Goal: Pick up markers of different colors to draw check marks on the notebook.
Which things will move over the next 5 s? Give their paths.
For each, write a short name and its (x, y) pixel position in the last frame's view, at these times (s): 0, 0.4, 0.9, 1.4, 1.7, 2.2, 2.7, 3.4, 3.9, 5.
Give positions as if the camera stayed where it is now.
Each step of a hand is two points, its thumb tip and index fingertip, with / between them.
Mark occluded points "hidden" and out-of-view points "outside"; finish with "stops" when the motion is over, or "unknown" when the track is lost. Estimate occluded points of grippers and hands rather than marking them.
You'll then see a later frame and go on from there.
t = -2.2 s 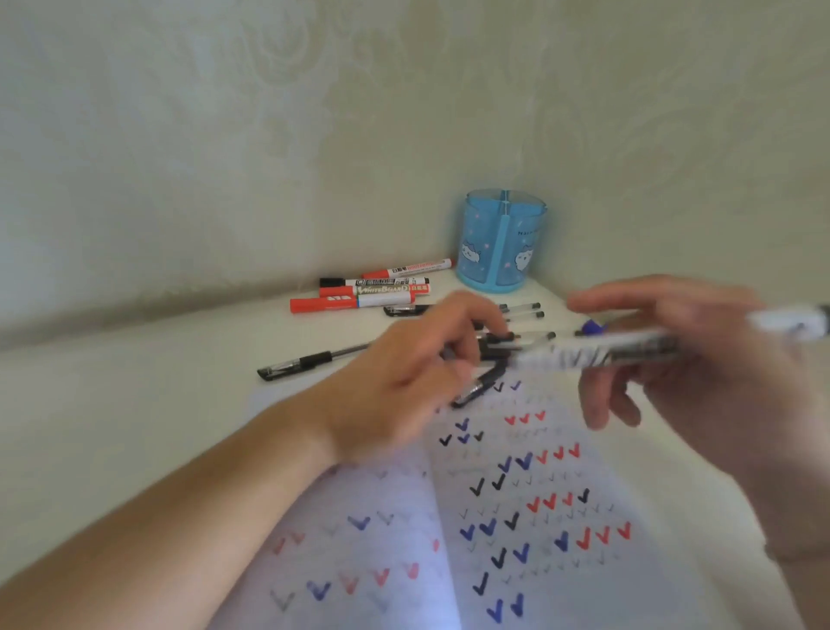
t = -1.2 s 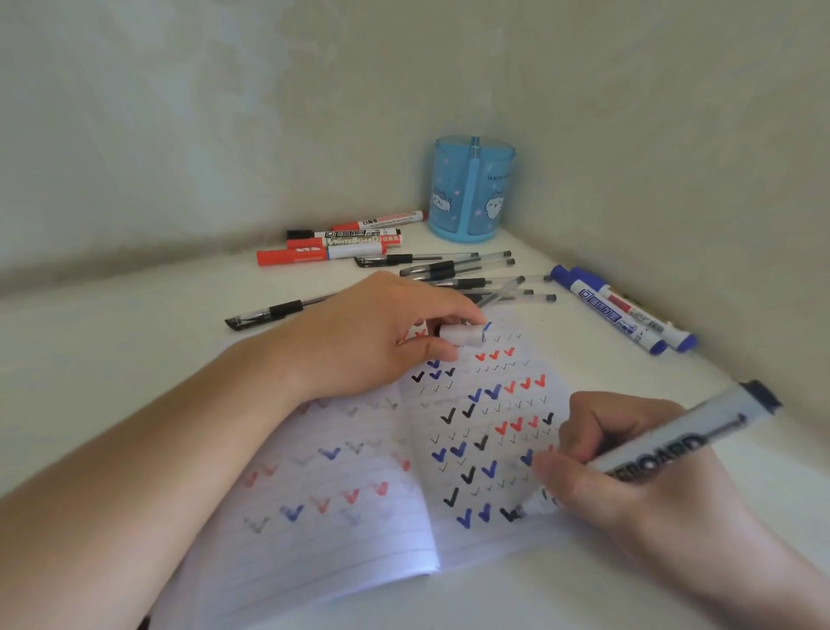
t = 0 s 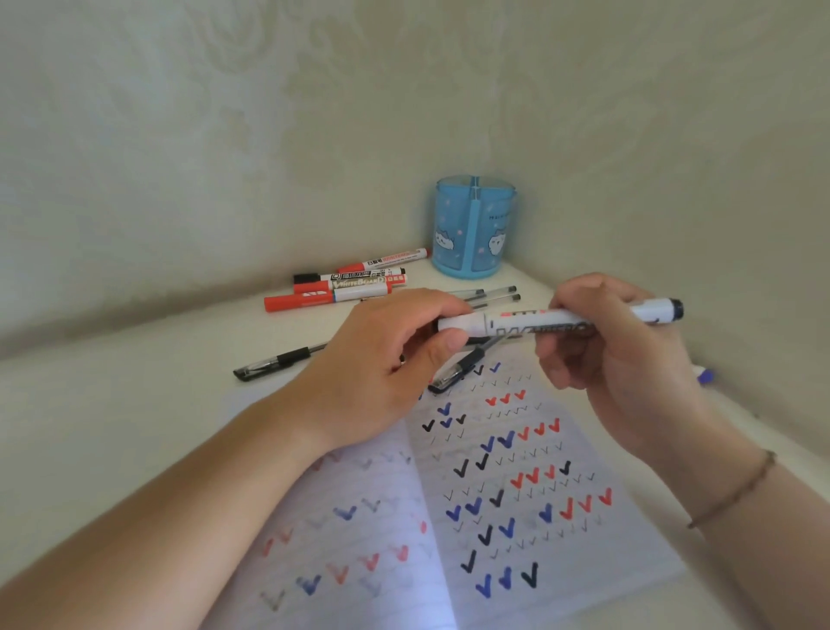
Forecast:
black whiteboard marker with white cap: (560, 320) (568, 338) (614, 287) (600, 335) (600, 335) (629, 367) stops
red marker with blue band: (327, 296) (327, 296) (327, 296) (335, 288) (335, 290) (578, 336) (604, 369) (704, 477) (678, 490) (611, 404)
left hand: (463, 322)/(472, 313) (470, 326)/(485, 350) (405, 309)/(400, 288) (298, 308)/(296, 285) (282, 301)/(295, 290) (481, 360)/(491, 358) (522, 406)/(511, 410) (482, 403)/(483, 354) (475, 390)/(498, 359) (497, 370)/(519, 366)
right hand: (558, 284)/(563, 317) (544, 304)/(581, 347) (617, 289)/(626, 292) (618, 352)/(625, 356) (600, 324)/(607, 330) (502, 355)/(505, 351) (498, 374)/(520, 395) (578, 489)/(651, 527) (567, 506)/(617, 530) (660, 410)/(582, 364)

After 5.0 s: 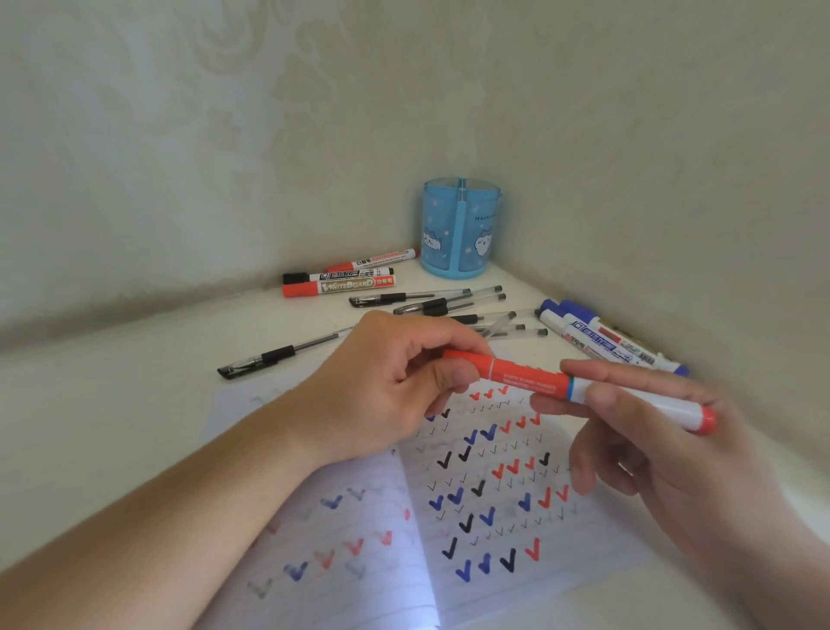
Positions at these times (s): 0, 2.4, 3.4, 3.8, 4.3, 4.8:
red marker with blue band: (577, 390) (608, 361) stops
red whiteboard marker with white end: (338, 284) (636, 516) (656, 472) (675, 456) (642, 421) (583, 425)
left hand: (478, 364)/(499, 359) (577, 503)/(542, 524) (485, 413)/(501, 371) (482, 419)/(497, 382) (500, 413)/(502, 376) (522, 416)/(519, 399)
right hand: (622, 395)/(556, 356) (565, 511)/(573, 513) (558, 477)/(634, 511) (556, 444)/(633, 484) (617, 416)/(622, 409) (580, 446)/(560, 412)

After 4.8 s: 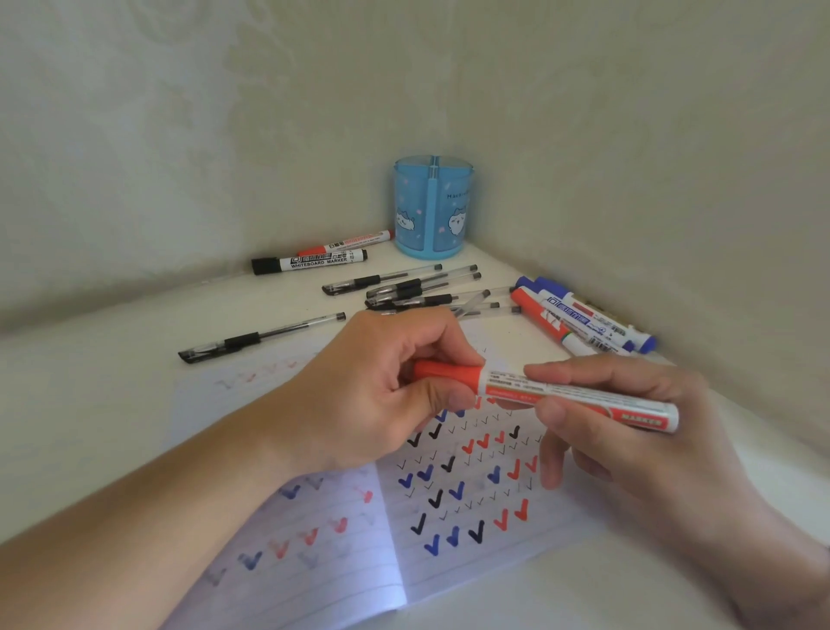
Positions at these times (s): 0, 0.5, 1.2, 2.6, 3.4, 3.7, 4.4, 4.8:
red whiteboard marker with white end: (545, 395) (583, 343) (558, 353) (551, 348) stops
black whiteboard marker with black cap: (310, 261) (310, 261) (312, 266) (596, 482) (630, 426) (635, 418) (565, 391) (555, 404)
left hand: (487, 390)/(483, 373) (328, 280)/(313, 248) (293, 290)/(288, 256) (527, 487)/(535, 451) (471, 414)/(486, 365) (470, 422)/(477, 380) (487, 405)/(493, 372) (480, 391)/(510, 358)
right hand: (541, 415)/(521, 383) (591, 348)/(606, 351) (572, 373)/(576, 375) (620, 495)/(596, 513) (548, 442)/(611, 467) (530, 420)/(604, 453) (580, 400)/(541, 380) (539, 423)/(532, 399)

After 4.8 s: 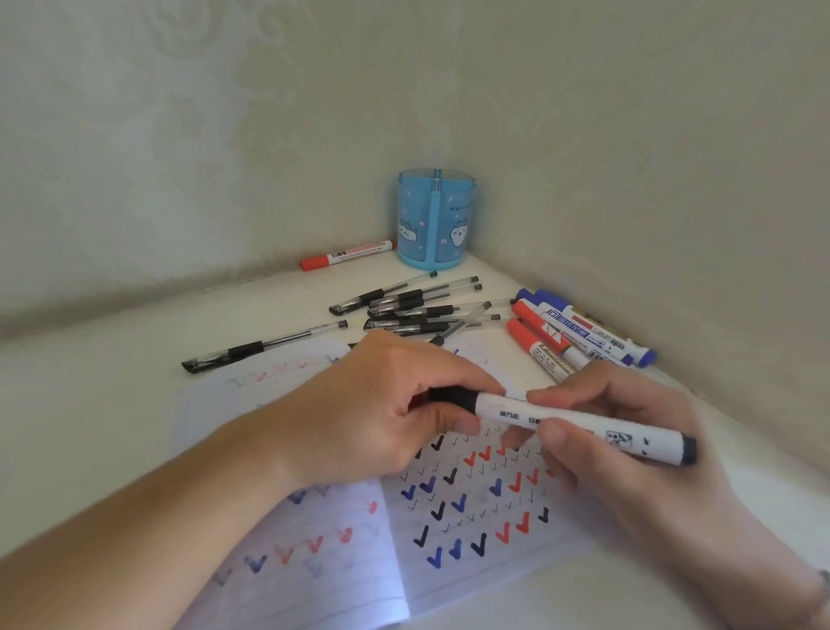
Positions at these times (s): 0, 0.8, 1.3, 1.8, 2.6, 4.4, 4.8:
black whiteboard marker with black cap: (563, 423) (528, 366) (533, 368) stops
slim red-capped white marker: (348, 255) (348, 255) (336, 253) (335, 235) (535, 389) (604, 445) (595, 454)
left hand: (483, 405)/(513, 372) (421, 356)/(414, 339) (406, 336)/(394, 320) (350, 284)/(323, 227) (484, 408)/(492, 417) (475, 402)/(477, 381) (482, 417)/(479, 417)
right hand: (544, 439)/(536, 414) (535, 384)/(532, 375) (367, 242)/(349, 241) (342, 237)/(338, 229) (455, 375)/(488, 395) (619, 475)/(598, 442) (581, 453)/(550, 413)

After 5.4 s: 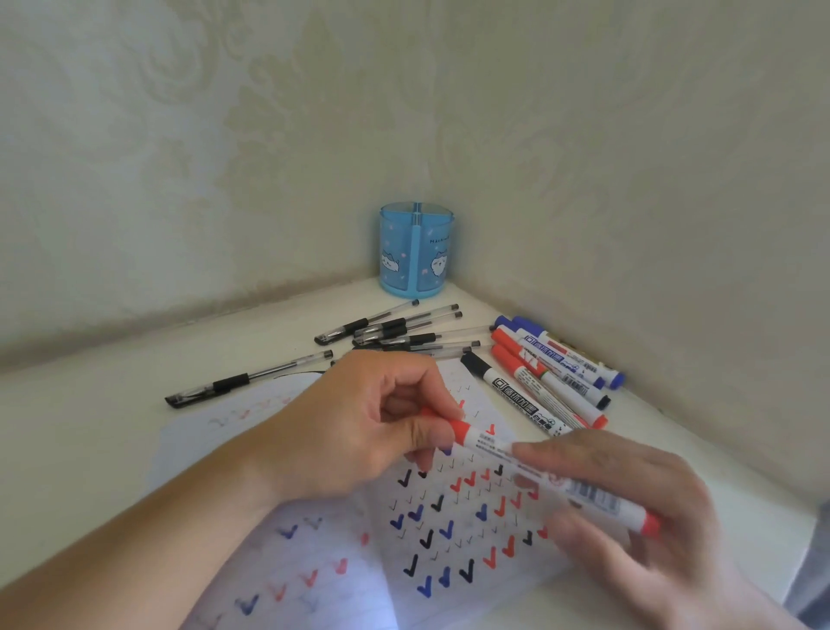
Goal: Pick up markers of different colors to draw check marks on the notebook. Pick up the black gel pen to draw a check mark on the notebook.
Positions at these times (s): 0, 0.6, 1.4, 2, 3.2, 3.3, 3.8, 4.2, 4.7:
slim red-capped white marker: (545, 473) (526, 413) (510, 405) stops
black gel pen with frosted barrel: (425, 338) (425, 338) (421, 334) (407, 308) (508, 548) (525, 560) (510, 551) (466, 528) (458, 359)
left hand: (456, 437)/(457, 426) (382, 370)/(385, 352) (334, 346)/(316, 363) (368, 325)/(351, 296) (391, 403)/(400, 430) (389, 418)/(398, 429) (417, 440)/(429, 414) (427, 429)/(427, 407) (405, 366)/(397, 358)
right hand: (457, 596)/(414, 545) (514, 424)/(518, 410) (490, 301)/(470, 303) (441, 287)/(441, 282) (429, 569)/(461, 561) (413, 588)/(457, 576) (423, 585)/(480, 580) (421, 530)/(479, 507) (464, 343)/(469, 350)

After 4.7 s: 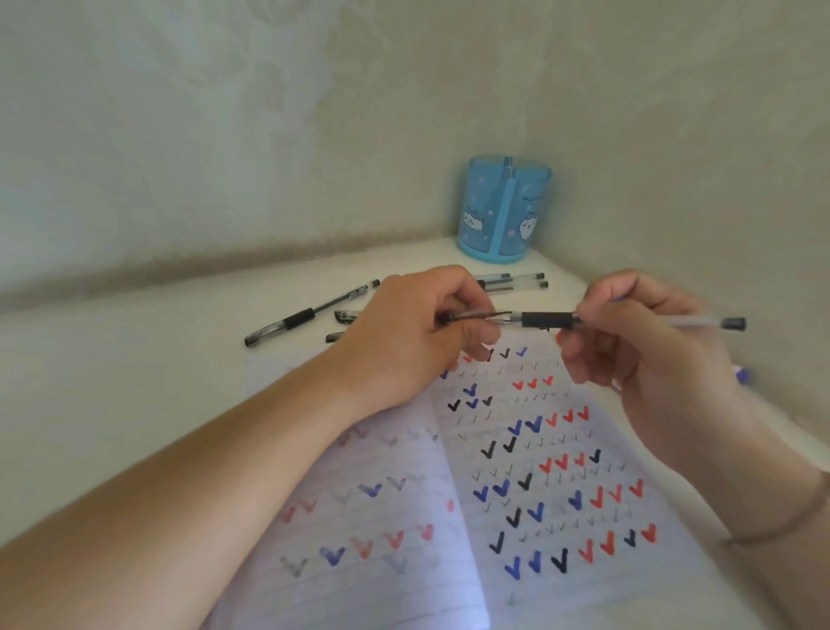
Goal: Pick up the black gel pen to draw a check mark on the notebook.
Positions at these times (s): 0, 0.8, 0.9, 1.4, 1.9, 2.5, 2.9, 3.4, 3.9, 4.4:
black gel pen with frosted barrel: (610, 321) (582, 301) (579, 299) (587, 292) (650, 317) (694, 391) stops
black gel pen with clear barrel: hidden hidden hidden hidden hidden (438, 265) (590, 373) (735, 467) (677, 516) (729, 483)
left hand: (497, 330)/(492, 320) (504, 346)/(499, 335) (502, 345)/(499, 339) (511, 339)/(524, 334) (421, 314)/(414, 317) (421, 264)/(422, 272) (532, 369)/(539, 379) (436, 362)/(512, 366) (490, 367)/(564, 339) (524, 384)/(553, 366)
right hand: (578, 310)/(588, 319) (571, 305)/(557, 310) (564, 304)/(549, 307) (522, 339)/(508, 312) (642, 351)/(691, 368) (590, 304)/(608, 302) (548, 333)/(552, 360) (539, 503)/(589, 511) (527, 530)/(603, 567) (537, 487)/(611, 512)

